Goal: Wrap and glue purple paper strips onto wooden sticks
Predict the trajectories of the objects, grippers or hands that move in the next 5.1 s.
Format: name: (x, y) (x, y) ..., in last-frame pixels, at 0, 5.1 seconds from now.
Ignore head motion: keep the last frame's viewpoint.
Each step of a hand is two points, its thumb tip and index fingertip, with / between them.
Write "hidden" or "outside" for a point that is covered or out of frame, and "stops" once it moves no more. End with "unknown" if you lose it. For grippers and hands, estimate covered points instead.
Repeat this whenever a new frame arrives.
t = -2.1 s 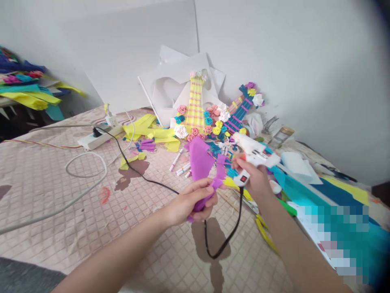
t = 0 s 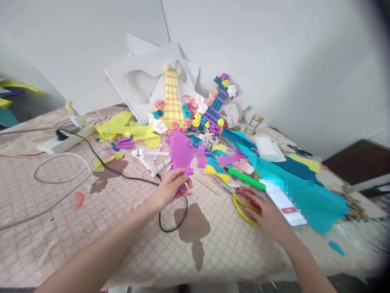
folded purple paper strip: (185, 178) (165, 186)
red and yellow scissors: (241, 199) (205, 196)
left hand: (191, 176)/(191, 179) (181, 173)/(187, 176)
right hand: (246, 204)/(243, 193) (204, 199)/(205, 210)

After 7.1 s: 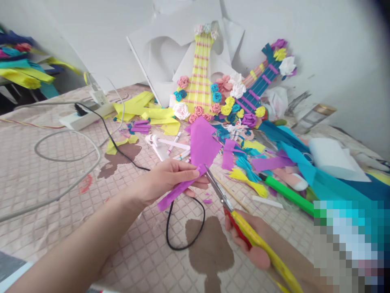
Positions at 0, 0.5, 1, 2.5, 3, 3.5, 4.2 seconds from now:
folded purple paper strip: (182, 187) (181, 189) (181, 189) (179, 188) (183, 187) (191, 195) (228, 238)
red and yellow scissors: hidden hidden (238, 221) (238, 220) (259, 207) (309, 252) hidden
left hand: (203, 174)/(209, 177) (203, 176)/(209, 179) (203, 176)/(209, 178) (202, 174)/(209, 178) (205, 175)/(205, 179) (214, 185)/(211, 188) (224, 243)/(251, 247)

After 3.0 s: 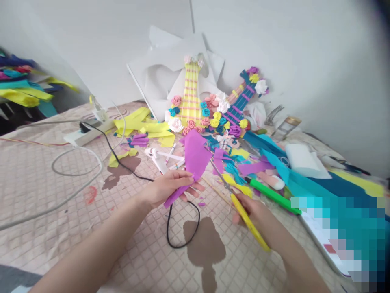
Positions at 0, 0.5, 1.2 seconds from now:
folded purple paper strip: (180, 191) (187, 197) (212, 222)
red and yellow scissors: (236, 201) (281, 237) (303, 266)
left hand: (197, 180)/(198, 183) (205, 188)/(203, 191) (209, 224)/(228, 227)
right hand: (232, 209)/(230, 205) (272, 238)/(272, 224) (180, 173)/(178, 171)

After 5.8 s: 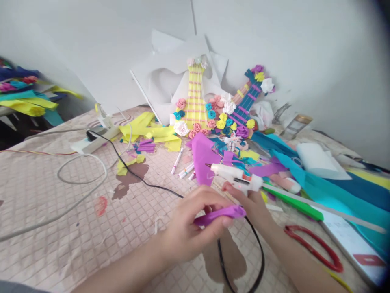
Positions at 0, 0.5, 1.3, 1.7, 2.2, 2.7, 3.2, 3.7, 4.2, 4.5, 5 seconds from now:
folded purple paper strip: (221, 214) (213, 235) (221, 188) (214, 184) (218, 187) (220, 190) stops
white hot glue gun: (236, 177) (205, 171) (168, 164) stops
thin wooden stick: hidden hidden (225, 193) (238, 177) (235, 195) (230, 200) stops
left hand: (228, 222)/(235, 215) (227, 249)/(230, 246) (222, 194)/(218, 191) (217, 185)/(214, 185) (220, 191)/(221, 194) (222, 193)/(227, 201) (222, 194)/(228, 198) (222, 193)/(225, 195) (222, 193)/(226, 194) (221, 193)/(226, 197) (221, 193)/(226, 203)

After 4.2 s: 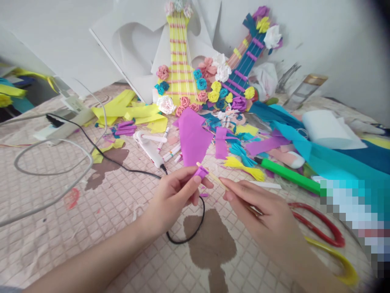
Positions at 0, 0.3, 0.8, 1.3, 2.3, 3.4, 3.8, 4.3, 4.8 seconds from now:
thin wooden stick: (217, 180) (216, 180) (216, 181) (216, 181) (215, 183) (218, 179) (219, 179) (219, 177) (228, 168)
left hand: (205, 176)/(212, 177) (204, 175)/(211, 179) (203, 175)/(211, 186) (202, 179)/(210, 190) (199, 180)/(209, 185) (200, 177)/(208, 178) (201, 176)/(207, 178) (200, 175)/(207, 176) (198, 175)/(204, 166)
right hand: (230, 196)/(216, 181) (233, 198)/(216, 181) (233, 198)/(216, 181) (232, 200)/(213, 185) (230, 204)/(213, 187) (232, 194)/(219, 181) (232, 196)/(222, 188) (233, 193)/(228, 184) (241, 189)/(236, 179)

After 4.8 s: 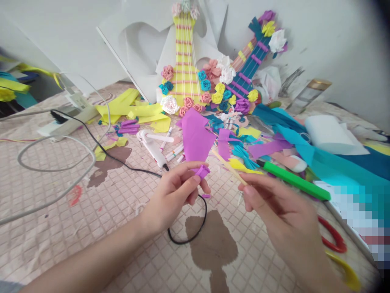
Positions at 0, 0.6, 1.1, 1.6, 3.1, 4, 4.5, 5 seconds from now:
thin wooden stick: (232, 170) (225, 186) (226, 186) (226, 185) (226, 184) (231, 184) (228, 182) (229, 181)
right hand: (245, 191)/(240, 181) (242, 198)/(236, 198) (242, 197)/(235, 196) (241, 195)/(235, 193) (244, 196)/(238, 196) (247, 193)/(242, 194) stops

